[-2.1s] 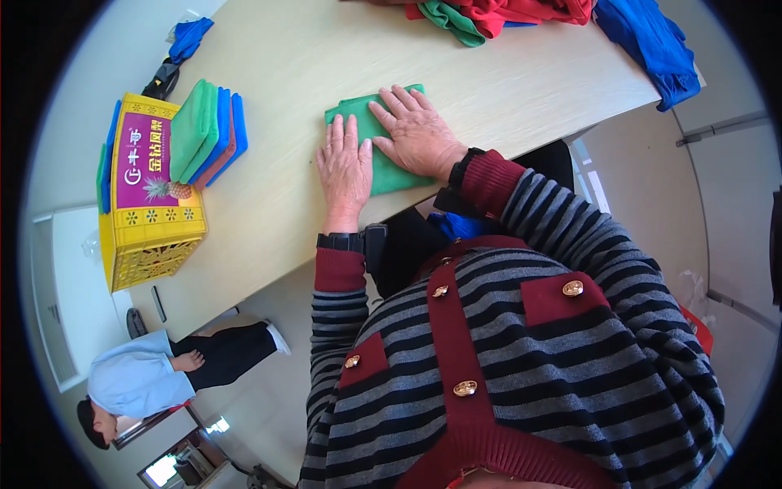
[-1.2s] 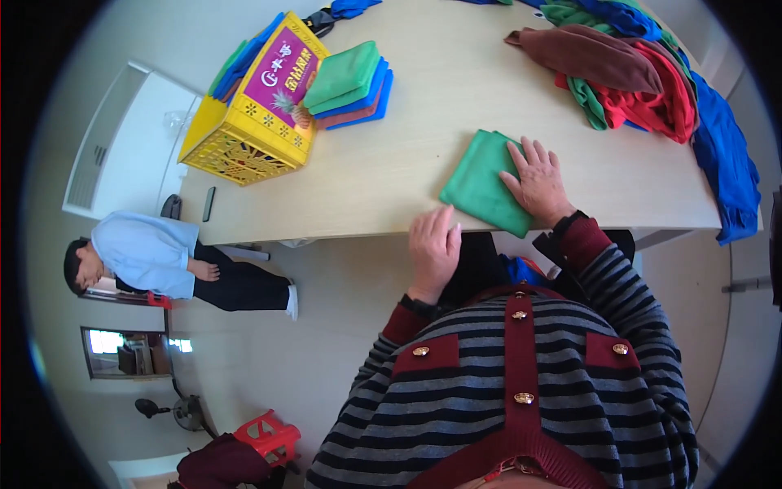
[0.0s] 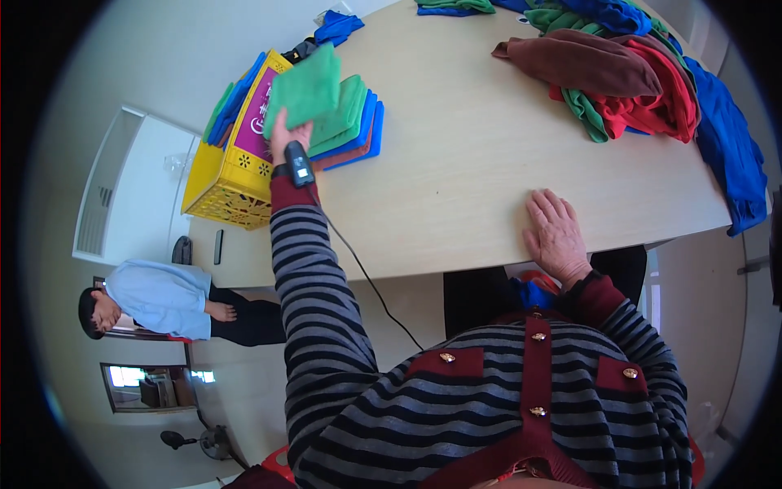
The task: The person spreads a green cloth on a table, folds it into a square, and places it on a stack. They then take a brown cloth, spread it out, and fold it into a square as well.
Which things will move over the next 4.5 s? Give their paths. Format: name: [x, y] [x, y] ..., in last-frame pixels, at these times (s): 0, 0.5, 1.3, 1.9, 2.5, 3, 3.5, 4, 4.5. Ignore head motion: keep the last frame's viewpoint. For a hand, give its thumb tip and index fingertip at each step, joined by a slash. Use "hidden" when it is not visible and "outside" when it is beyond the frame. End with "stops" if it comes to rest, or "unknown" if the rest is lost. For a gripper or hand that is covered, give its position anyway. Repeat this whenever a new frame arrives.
green cloth: [304, 90] [333, 101] stops
brown cloth: [584, 62] [584, 62] [584, 62] [590, 61] [511, 171] [485, 192] [479, 208] [484, 207] [476, 207]
left hand: [283, 107]/[290, 103] [308, 111]/[316, 111] [332, 121]/[326, 108] [414, 222]/[417, 224] [479, 214]/[475, 207] [432, 214]/[436, 217] [460, 181]/[457, 157] [468, 156]/[472, 141] [434, 142]/[434, 141]

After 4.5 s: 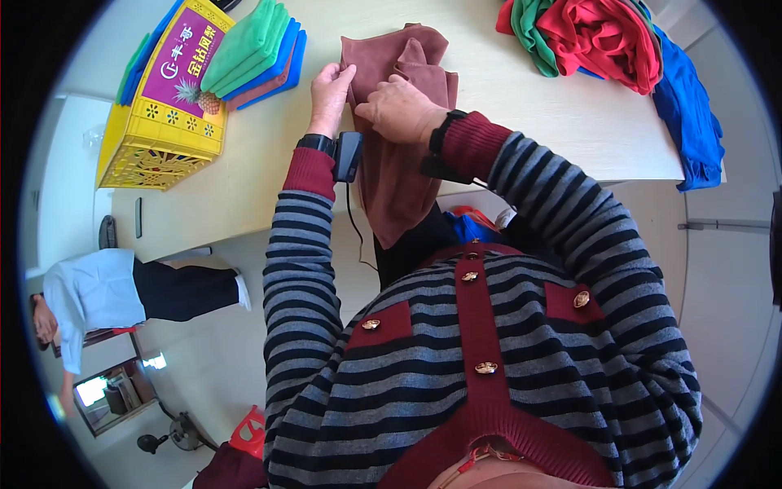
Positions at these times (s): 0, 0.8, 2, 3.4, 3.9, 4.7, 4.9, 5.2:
brown cloth: [398, 141] [370, 81] [455, 105] [472, 61] [399, 38] [445, 30] [459, 38] [482, 44]
left hand: [352, 72]/[351, 71] [278, 1]/[283, 13] [455, 40]/[467, 26] [286, 74]/[286, 68] [157, 11]/outside [186, 51]/[202, 41] [210, 66]/[227, 56] [258, 89]/[266, 74]
right hand: [375, 120]/[369, 115] outside [498, 28]/[463, 3] outside unknown

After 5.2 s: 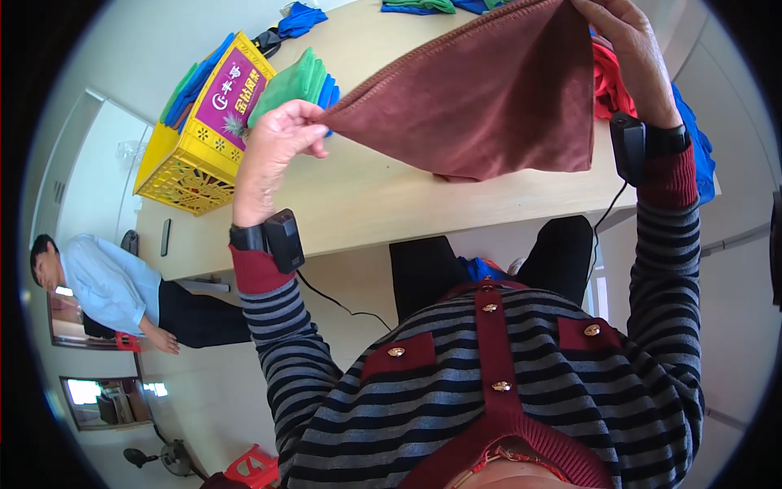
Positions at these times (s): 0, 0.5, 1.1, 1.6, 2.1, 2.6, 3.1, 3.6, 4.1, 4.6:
brown cloth: [483, 100] [417, 103] [415, 88] [436, 148] [414, 150] [416, 171] [418, 174] [401, 161] [404, 117] [402, 55]
left hand: [318, 125]/[323, 116] [266, 74]/[269, 68] [283, 93]/[284, 87] [393, 200]/[391, 194] [331, 169]/[334, 168] [340, 202]/[341, 203] unknown
right hand: outside [540, 6]/[531, 3] [484, 112]/[481, 100] [428, 205]/[425, 191] [503, 155]/[498, 146] [498, 164]/[489, 153] [501, 171]/[496, 169] [501, 137]/[501, 134] [525, 3]/outside outside

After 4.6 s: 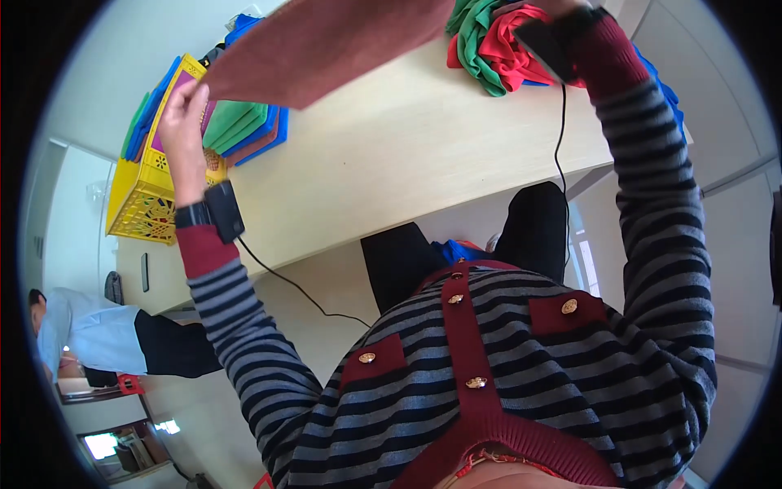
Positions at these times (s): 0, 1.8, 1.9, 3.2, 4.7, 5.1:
brown cloth: [330, 43] [389, 152] [389, 152] [389, 152] [389, 152] [390, 170]
left hand: [203, 86]/[205, 81] [348, 166]/[334, 142] [353, 158]/[341, 134] [343, 119]/[328, 106] [350, 242]/[341, 214] [326, 250]/[324, 244]
right hand: outside [405, 143]/[407, 115] [383, 146]/[384, 118] [402, 89]/[408, 72] [478, 190]/[462, 157] [494, 193]/[477, 176]

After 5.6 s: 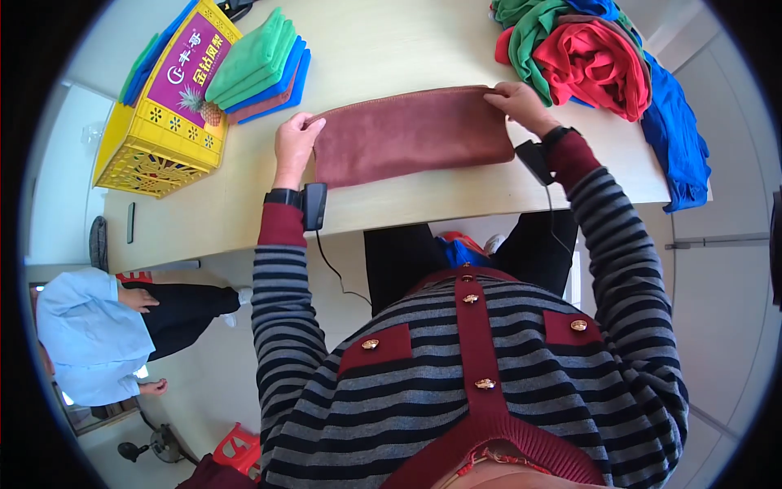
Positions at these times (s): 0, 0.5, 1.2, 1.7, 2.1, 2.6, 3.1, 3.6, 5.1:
brown cloth: [411, 134] [413, 135] [411, 140] [411, 145] [412, 147] [416, 148] [420, 148] [417, 147] [373, 10]
left hand: [321, 124]/[319, 124] [325, 134]/[319, 143] [322, 157]/[316, 168] [326, 168]/[316, 174] [419, 189]/[423, 167] [407, 196]/[410, 174] [422, 192]/[425, 163] [331, 183]/[314, 172] [233, 25]/[228, 20]
right hand: [484, 99]/[489, 103] [487, 109]/[492, 112] [498, 115]/[502, 116] [500, 125]/[506, 118] [501, 129]/[508, 116] [504, 135]/[512, 119] [513, 141]/[515, 125] [442, 140]/[443, 114] outside

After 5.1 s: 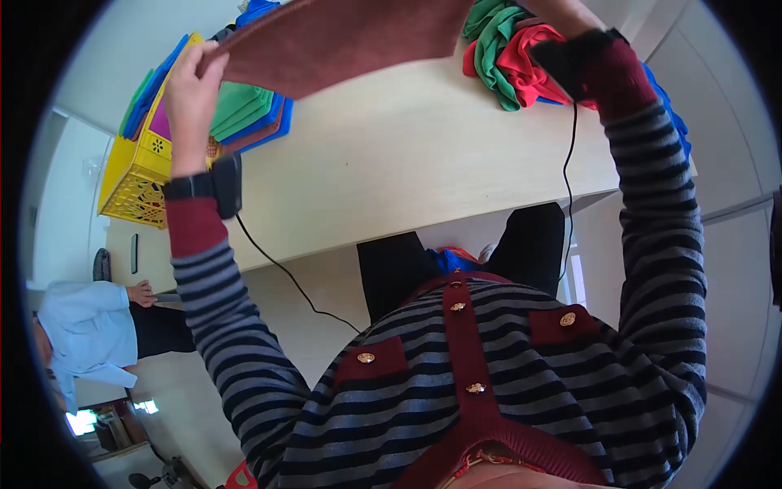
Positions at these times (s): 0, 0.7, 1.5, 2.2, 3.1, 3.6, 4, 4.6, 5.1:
brown cloth: [342, 39] [390, 153] [389, 154] [389, 154] [383, 170] [381, 171] [383, 165] stops
left hand: [226, 58]/[222, 54] [327, 235]/[328, 229] [344, 150]/[331, 131] [350, 241]/[348, 215] [306, 225]/[302, 223] [305, 234]/[301, 232] [297, 177]/[294, 180] [309, 176]/[293, 163] [367, 176]/[357, 151]
right hand: outside [489, 185]/[487, 178] [412, 131]/[413, 106] [471, 203]/[463, 163] [469, 229]/[457, 198] [483, 213]/[470, 197] [464, 127]/[465, 127] [435, 137]/[439, 111] [376, 181]/[373, 150]

